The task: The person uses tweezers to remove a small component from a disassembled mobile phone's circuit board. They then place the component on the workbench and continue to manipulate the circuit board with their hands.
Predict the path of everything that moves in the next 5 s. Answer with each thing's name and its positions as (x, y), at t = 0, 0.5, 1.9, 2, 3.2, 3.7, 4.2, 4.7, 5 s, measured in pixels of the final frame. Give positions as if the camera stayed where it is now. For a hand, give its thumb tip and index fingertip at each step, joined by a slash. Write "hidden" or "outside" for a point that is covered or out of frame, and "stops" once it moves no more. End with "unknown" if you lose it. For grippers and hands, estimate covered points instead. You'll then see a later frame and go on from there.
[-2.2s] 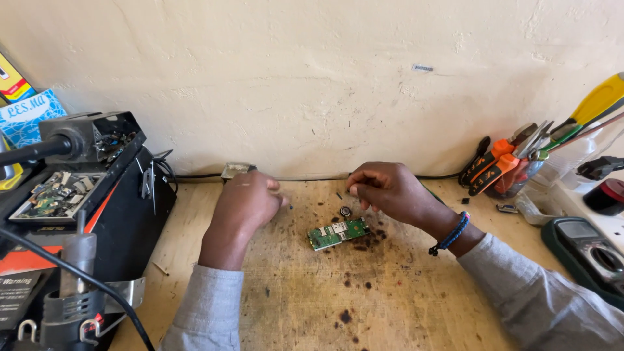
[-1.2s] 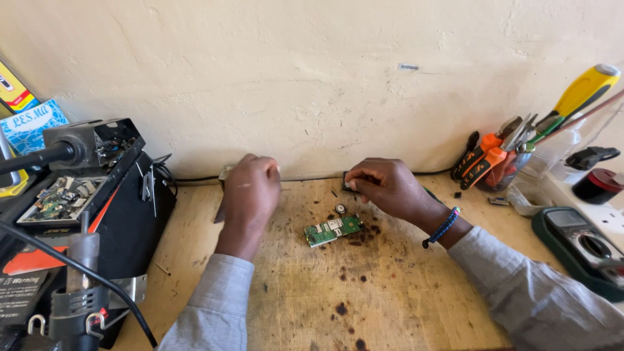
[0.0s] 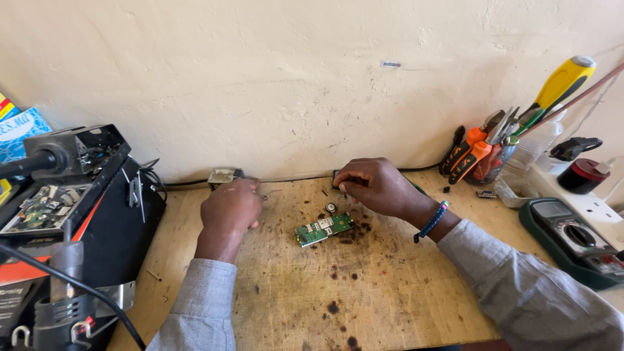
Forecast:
green phone circuit board: (324, 229) (324, 229) (312, 219) (310, 217) (311, 213) (309, 223) (316, 226) stops
left hand: (266, 210)/(263, 199) (282, 182)/(284, 176) (315, 217)/(318, 193) (313, 215)/(316, 192) (314, 210)/(318, 183) (313, 216)/(318, 200) (318, 217)/(325, 207) (322, 221)/(325, 212) (320, 229)/(322, 211)
right hand: (342, 183)/(334, 184) (346, 195)/(337, 198) (339, 220)/(327, 195) (341, 218)/(328, 194) (346, 212)/(332, 184) (340, 227)/(329, 209) (333, 218)/(329, 216) (337, 213)/(329, 208) (337, 217)/(327, 209)

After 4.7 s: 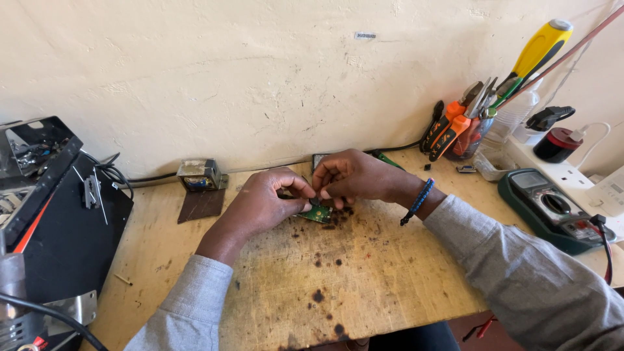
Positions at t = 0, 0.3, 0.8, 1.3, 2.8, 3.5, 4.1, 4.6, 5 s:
left hand: (310, 206)/(313, 196) (309, 214)/(310, 195) (314, 222)/(314, 202) (310, 222)/(311, 207) (317, 207)/(314, 201) (293, 191)/(297, 190) (303, 206)/(306, 201) (303, 213)/(306, 200) (302, 215)/(307, 199)

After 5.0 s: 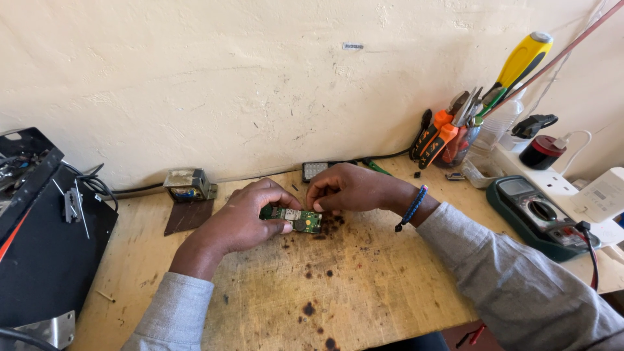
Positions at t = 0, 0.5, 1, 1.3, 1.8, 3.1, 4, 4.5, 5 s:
green phone circuit board: (293, 218) (292, 217) (292, 217) (292, 216) (292, 216) (301, 183) (287, 192) (286, 204) (297, 221)
left hand: (293, 225)/(297, 208) (293, 230)/(296, 210) (292, 229)/(296, 210) (292, 229)/(296, 209) (292, 229)/(296, 209) (283, 182)/(295, 189) (282, 195)/(292, 193) (289, 206)/(288, 186) (294, 221)/(295, 212)
right hand: (315, 208)/(310, 208) (316, 209)/(310, 210) (316, 210)/(310, 211) (316, 209)/(310, 211) (316, 209)/(310, 211) (315, 193)/(300, 164) (311, 198)/(298, 174) (316, 207)/(303, 190) (323, 209)/(311, 205)

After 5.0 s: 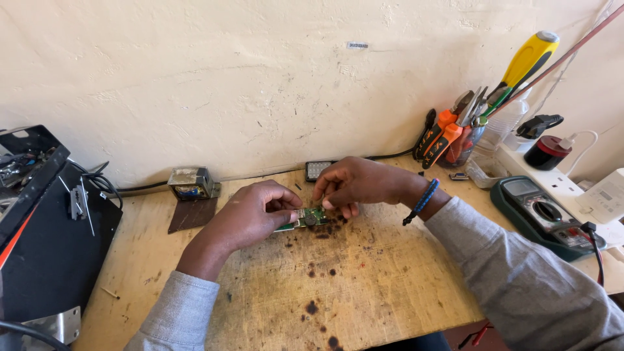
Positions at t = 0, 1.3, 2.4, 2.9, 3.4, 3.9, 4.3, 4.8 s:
green toothbrush: (492, 107) (507, 100) (381, 207) (355, 200) (361, 193) (359, 198) (359, 195) (365, 192)
left hand: (297, 218)/(299, 209) (304, 201)/(307, 197) (303, 205)/(306, 207) (302, 242)/(297, 225) stops
right hand: (326, 206)/(314, 202) (501, 94)/(517, 86) (380, 214)/(378, 205) (353, 207)/(356, 203) (353, 199)/(361, 198) (355, 204)/(361, 204) (352, 199)/(359, 199) (356, 195)/(360, 195)

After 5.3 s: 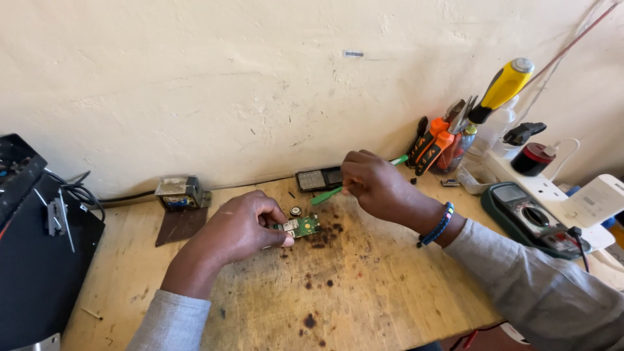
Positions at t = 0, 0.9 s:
right hand: (347, 189)/(349, 190) (341, 201)/(348, 199)

